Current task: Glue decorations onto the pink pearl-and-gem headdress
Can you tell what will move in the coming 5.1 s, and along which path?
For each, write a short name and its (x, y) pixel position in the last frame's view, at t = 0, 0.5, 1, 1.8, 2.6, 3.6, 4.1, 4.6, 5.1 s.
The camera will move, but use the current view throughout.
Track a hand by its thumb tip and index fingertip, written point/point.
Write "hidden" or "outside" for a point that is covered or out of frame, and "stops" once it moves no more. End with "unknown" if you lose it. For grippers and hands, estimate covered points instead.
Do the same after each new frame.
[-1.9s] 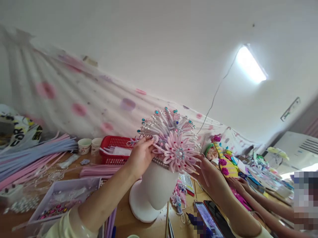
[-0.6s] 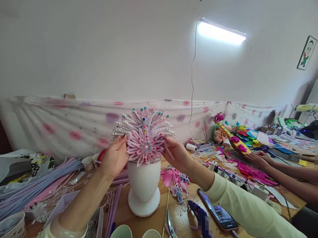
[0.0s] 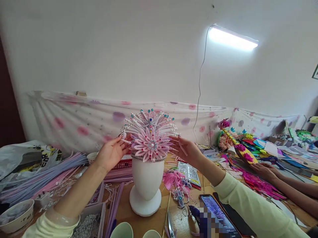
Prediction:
small pink spiral ornament with stem: (123, 136) (125, 123) (130, 117) (138, 113) (143, 125) (134, 119) (136, 118) (136, 126) (138, 129)
small pink spiral ornament with stem: (178, 139) (179, 144) (185, 130) (167, 123) (147, 125) (166, 119) (165, 125) (163, 131) (163, 131)
left hand: (122, 138)/(125, 135) (123, 126)/(124, 121) (131, 120)/(133, 113) (137, 116)/(137, 110) (149, 128)/(149, 126) (137, 115)/(137, 115) (140, 114)/(134, 115) (142, 126)/(134, 127) (143, 130)/(139, 131)
right hand: (174, 138)/(170, 137) (176, 140)/(176, 148) (183, 127)/(181, 132) (162, 126)/(163, 122) (141, 128)/(149, 124) (165, 117)/(169, 120) (163, 128)/(168, 127) (163, 134)/(162, 130) (164, 135)/(163, 131)

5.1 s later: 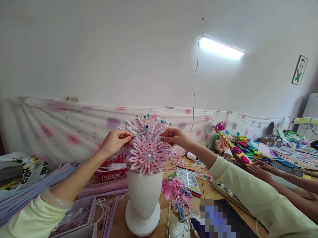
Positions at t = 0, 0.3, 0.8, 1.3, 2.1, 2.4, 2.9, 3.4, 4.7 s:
small pink spiral ornament with stem: (134, 138) (134, 138) (136, 139) (135, 136) (136, 137) (135, 137) (122, 131) hidden hidden
small pink spiral ornament with stem: (160, 138) (160, 138) (161, 140) (160, 138) (161, 138) (160, 138) (169, 131) hidden hidden
left hand: (140, 138)/(135, 139) (139, 140)/(135, 139) (138, 140)/(137, 141) (136, 137)/(136, 137) (138, 137)/(138, 138) (139, 138)/(136, 138) (122, 131)/(122, 130) (112, 156)/(102, 159) (147, 162)/(140, 149)
right hand: (161, 142)/(161, 138) (161, 143)/(161, 138) (161, 144)/(162, 140) (163, 145)/(161, 139) (160, 142)/(160, 138) (161, 143)/(160, 136) (169, 133)/(168, 129) (172, 163)/(177, 167) (163, 154)/(168, 154)

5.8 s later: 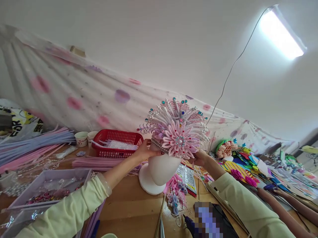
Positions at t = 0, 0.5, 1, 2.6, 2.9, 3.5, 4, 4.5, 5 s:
pink pearl-and-gem headdress: (177, 129) (181, 128) (183, 120) (36, 196) (44, 196) (81, 179) (93, 174) stops
small pink spiral ornament with stem: hidden hidden hidden hidden hidden hidden hidden (137, 211) (130, 221)
left hand: (165, 154)/(155, 142) (165, 155)/(154, 135) (168, 148)/(166, 136) outside outside (48, 217)/(48, 209) (45, 212)/(43, 208) outside/(4, 219) outside/(0, 205)

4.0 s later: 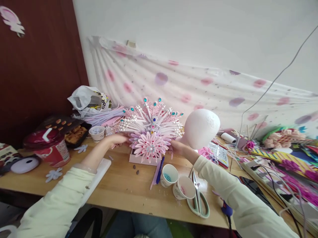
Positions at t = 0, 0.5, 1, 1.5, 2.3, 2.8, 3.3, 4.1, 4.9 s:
small pink spiral ornament with stem: hidden (113, 143) (118, 134) (128, 129) hidden hidden hidden (132, 131) (140, 131)
small pink spiral ornament with stem: hidden (182, 154) (183, 149) (181, 132) (167, 131) (164, 134) (161, 135) (165, 134) (164, 131)
left hand: (132, 143)/(131, 142) (123, 138)/(124, 138) (124, 132)/(123, 131) (133, 129)/(130, 127) (134, 132)/(130, 131) unknown
right hand: (161, 139)/(161, 143) (177, 153)/(172, 147) (180, 146)/(176, 142) (178, 131)/(175, 130) (166, 132)/(166, 131) (164, 136)/(163, 133) (164, 136)/(159, 133) (167, 135)/(165, 133) (167, 132)/(161, 131)

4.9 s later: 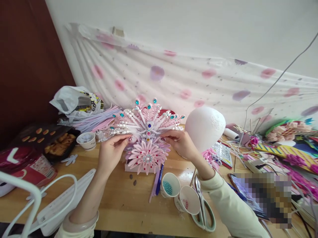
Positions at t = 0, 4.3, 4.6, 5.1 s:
small pink spiral ornament with stem: (133, 139) outside outside outside
small pink spiral ornament with stem: (161, 138) outside outside outside
left hand: (129, 139)/(131, 136) (197, 233)/(200, 231) (196, 232)/(205, 233) (194, 236)/outside
right hand: (165, 138)/(158, 138) (218, 236)/(210, 228) (222, 236)/(213, 230) outside/(210, 234)

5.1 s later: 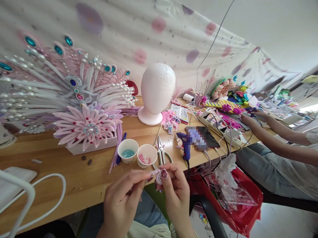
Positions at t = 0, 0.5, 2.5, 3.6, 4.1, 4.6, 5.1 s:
small pink spiral ornament with stem: (134, 187) (134, 189) hidden (129, 190) (120, 194) (128, 175) (154, 164)
small pink spiral ornament with stem: (160, 177) (162, 175) (160, 178) (156, 170) (119, 159) (90, 154) (23, 139)
right hand: (163, 171)/(160, 170) (164, 169)/(160, 171) (162, 180)/(161, 178) (161, 169)/(159, 167) (131, 184)/(132, 185) (124, 183)/(122, 177) (153, 168)/(147, 166)

